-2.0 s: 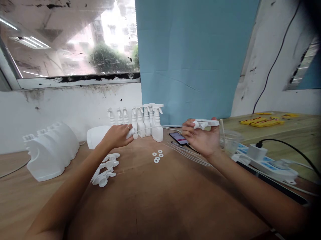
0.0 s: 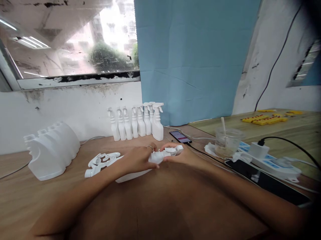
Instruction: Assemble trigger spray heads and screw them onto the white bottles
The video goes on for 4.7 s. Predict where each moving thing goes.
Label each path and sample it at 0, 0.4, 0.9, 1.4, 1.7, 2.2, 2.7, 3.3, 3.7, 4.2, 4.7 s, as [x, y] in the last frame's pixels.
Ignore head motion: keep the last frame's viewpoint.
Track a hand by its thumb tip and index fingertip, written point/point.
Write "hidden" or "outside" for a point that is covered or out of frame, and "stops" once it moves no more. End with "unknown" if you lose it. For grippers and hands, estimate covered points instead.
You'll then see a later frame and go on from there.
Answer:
white plastic bottle: [136, 170] [141, 169] [142, 165] [138, 170] [135, 171] [136, 171] [136, 170] [137, 171] [138, 172] stops
white trigger spray head: [173, 151] [178, 153] [180, 146] [178, 152] [172, 153] [173, 153] [173, 155] [174, 155] [173, 154] [175, 153] [178, 153]
left hand: [159, 167]/[156, 152] [145, 165]/[143, 149] [126, 160]/[123, 157] [121, 159]/[120, 156] [118, 160]/[118, 157] [120, 160]/[119, 158] [120, 160]/[120, 158] [121, 159]/[122, 159] [123, 160]/[122, 160] stops
right hand: [163, 160]/[161, 152] [167, 161]/[166, 156] [170, 156]/[168, 155] [171, 160]/[170, 153] [168, 162]/[165, 154] [168, 160]/[167, 153] [167, 159]/[168, 152] [167, 158]/[169, 151] [168, 161]/[169, 149] [168, 159]/[168, 150] [173, 165]/[164, 147]

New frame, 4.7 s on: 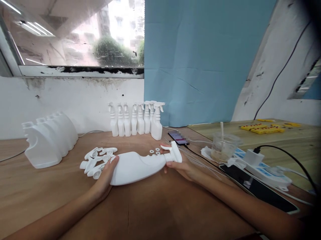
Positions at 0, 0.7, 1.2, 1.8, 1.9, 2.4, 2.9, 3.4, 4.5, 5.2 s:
white plastic bottle: [135, 168] [146, 179] [141, 126] [149, 124] [150, 124] [150, 128] stops
white trigger spray head: [175, 152] [181, 143] [137, 94] [150, 104] stops
white trigger spray head: [96, 172] [96, 172] [96, 172] [96, 172] [96, 172] [102, 168] [143, 172] [150, 172] [155, 177] [155, 178]
small white ring washer: hidden hidden [153, 158] [154, 159] [154, 159] [157, 168] [156, 174] [159, 166] [152, 170] hidden
left hand: [120, 155]/[121, 156] [130, 170]/[136, 167] [139, 140]/[134, 133] [152, 136]/[144, 130] [154, 136]/[145, 130] [118, 161]/[111, 161] [133, 187]/[145, 180] [145, 184]/[153, 174] [154, 180]/[153, 165] [152, 186]/[149, 182]
right hand: [168, 163]/[162, 146] [178, 152]/[168, 142] [167, 151]/[164, 148] [159, 166]/[152, 159] [159, 166]/[153, 159] [158, 170]/[157, 171] [158, 175]/[158, 178] [158, 168]/[157, 170] [158, 175]/[150, 170] [157, 185]/[154, 180]

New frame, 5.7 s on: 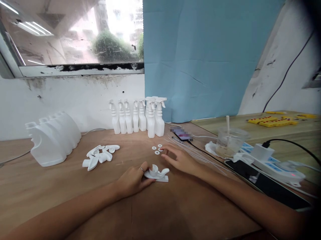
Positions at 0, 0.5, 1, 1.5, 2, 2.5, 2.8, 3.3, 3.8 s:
thin translucent dip tube: hidden [180, 152] [177, 148] [154, 158] [189, 138] [177, 139] [184, 138] [182, 140] [170, 141]
left hand: [152, 180]/[150, 171] [152, 180]/[153, 172] [152, 180]/[154, 172] [152, 181]/[153, 172] [155, 181]/[158, 173] [156, 183]/[160, 169] [156, 183]/[161, 168] [157, 183]/[161, 167] [157, 183]/[154, 177]
right hand: [164, 156]/[160, 151] [180, 151]/[178, 151] [173, 141]/[172, 136] [166, 163]/[167, 163] [168, 152]/[165, 152] [160, 166]/[156, 169] [161, 165]/[157, 168] [159, 165]/[157, 168] [155, 167]/[156, 172]

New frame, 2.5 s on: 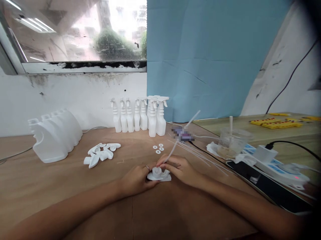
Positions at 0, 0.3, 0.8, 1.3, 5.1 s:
white trigger spray head: [160, 175] [159, 175] [159, 174] [159, 175] [176, 143]
thin translucent dip tube: [180, 138] [187, 138] [184, 140] [172, 140] [143, 145]
white plastic bottle: [49, 145] [49, 145] [49, 145] [49, 145] [74, 150]
left hand: [157, 182]/[162, 168] [157, 182]/[162, 167] [157, 182]/[162, 166] [158, 182]/[155, 176] [81, 141]/[86, 133]
right hand: [161, 165]/[158, 167] [162, 164]/[158, 167] [160, 164]/[158, 167] [157, 166]/[158, 171] [178, 138]/[175, 142]

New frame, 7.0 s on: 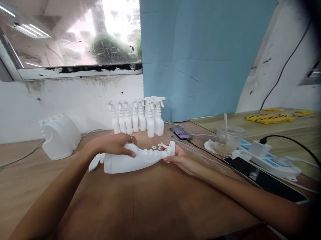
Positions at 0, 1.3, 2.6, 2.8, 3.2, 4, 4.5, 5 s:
white trigger spray head: [170, 151] [170, 153] [173, 152] [171, 151] [171, 151] [176, 145] [178, 148] [180, 146]
white plastic bottle: [130, 161] [131, 162] [133, 165] [132, 164] [131, 165] [135, 162] [139, 174] [145, 181]
left hand: [135, 155]/[136, 146] [138, 158]/[139, 149] [138, 162]/[141, 150] [136, 159]/[140, 149] [137, 159]/[139, 151] [136, 152]/[141, 145] [142, 163]/[147, 156] [147, 173]/[149, 165]
right hand: [164, 159]/[165, 146] [164, 152]/[166, 149] [166, 152]/[168, 147] [165, 153]/[166, 147] [166, 153]/[168, 147] [174, 159]/[163, 143] [177, 163]/[161, 151] [181, 161]/[164, 151]

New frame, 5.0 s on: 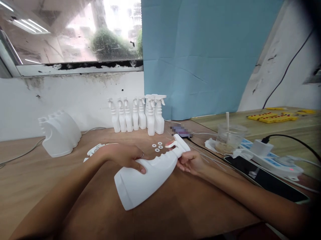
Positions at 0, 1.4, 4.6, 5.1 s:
white trigger spray head: [180, 145] [143, 103] stops
white plastic bottle: [144, 179] [144, 125] stops
left hand: [147, 171]/[149, 163] [150, 124]/[140, 121] [101, 117]/[101, 111] [115, 149]/[117, 146]
right hand: [181, 160]/[165, 149] [159, 161]/[154, 153] stops

